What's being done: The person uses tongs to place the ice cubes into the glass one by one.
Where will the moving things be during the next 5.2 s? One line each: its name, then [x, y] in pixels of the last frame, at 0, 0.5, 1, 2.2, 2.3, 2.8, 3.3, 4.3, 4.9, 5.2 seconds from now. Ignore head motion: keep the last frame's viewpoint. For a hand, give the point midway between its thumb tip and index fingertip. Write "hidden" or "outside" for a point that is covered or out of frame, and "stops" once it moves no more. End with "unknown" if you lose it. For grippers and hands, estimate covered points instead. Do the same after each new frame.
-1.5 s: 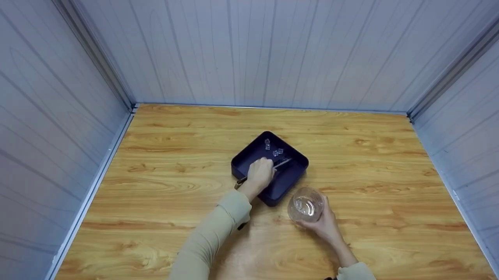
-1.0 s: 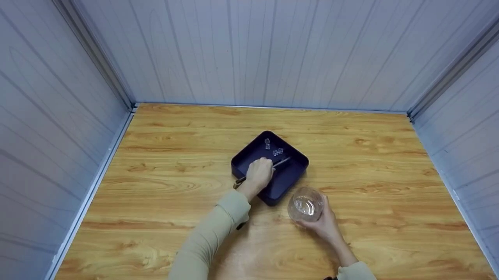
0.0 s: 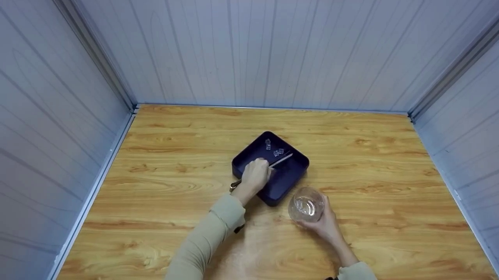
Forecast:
metal tongs: [269, 167] [268, 170] [270, 176] [279, 196] [279, 196] [278, 198] [277, 198] [270, 186] [266, 176] [263, 172]
left hand: [266, 168] [266, 171] [270, 176] [277, 198] [278, 198] [279, 201] [279, 200] [272, 184] [266, 175] [264, 171]

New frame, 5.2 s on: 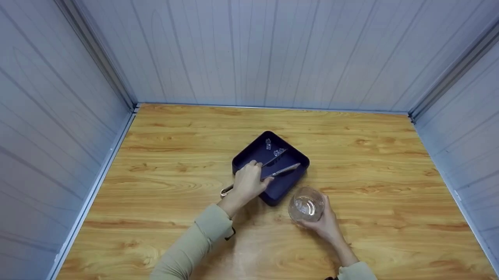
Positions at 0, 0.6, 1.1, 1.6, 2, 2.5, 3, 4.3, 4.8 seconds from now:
metal tongs: [264, 172] [260, 164] [262, 162] [263, 161] [263, 162] [264, 161] [264, 161] [262, 163] [262, 166]
left hand: [264, 171] [259, 167] [261, 166] [261, 162] [261, 162] [261, 161] [261, 160] [260, 162] [262, 166]

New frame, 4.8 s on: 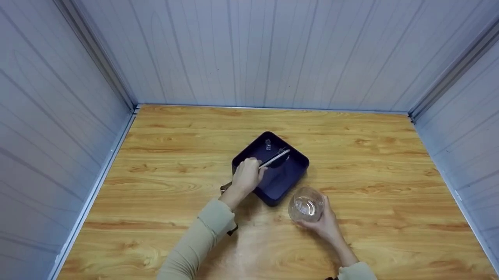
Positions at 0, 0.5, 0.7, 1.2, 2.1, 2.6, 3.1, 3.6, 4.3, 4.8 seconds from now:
metal tongs: [261, 166] [264, 176] [265, 180] [268, 192] [271, 200] [271, 200] [269, 196] [264, 186] [260, 176] [258, 170]
left hand: [261, 166] [265, 176] [267, 181] [269, 194] [272, 204] [273, 203] [270, 196] [265, 186] [260, 176] [257, 172]

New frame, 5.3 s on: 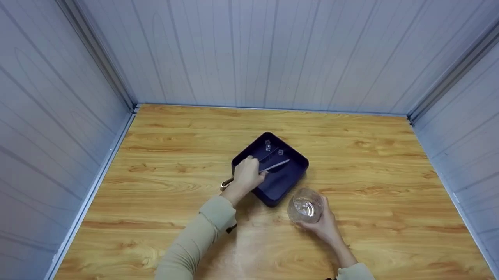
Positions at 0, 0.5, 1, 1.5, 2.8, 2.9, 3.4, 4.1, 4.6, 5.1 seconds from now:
left hand: [259, 170] [262, 169] [263, 165] [264, 161] [266, 162] [266, 162] [267, 161] [265, 162] [262, 165] [265, 169]

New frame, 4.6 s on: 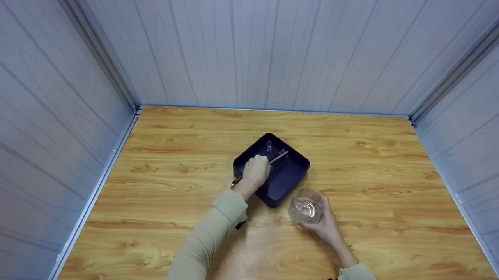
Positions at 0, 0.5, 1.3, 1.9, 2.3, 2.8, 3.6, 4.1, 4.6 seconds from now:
metal tongs: [267, 165] [267, 170] [269, 182] [273, 196] [275, 199] [276, 199] [271, 192] [266, 184] [262, 176]
clear ice cube: [283, 152] [289, 154] [299, 166] [308, 183] [309, 190] hidden hidden hidden hidden
left hand: [264, 165] [266, 170] [269, 184] [274, 198] [275, 201] [275, 202] [273, 193] [266, 184] [259, 178]

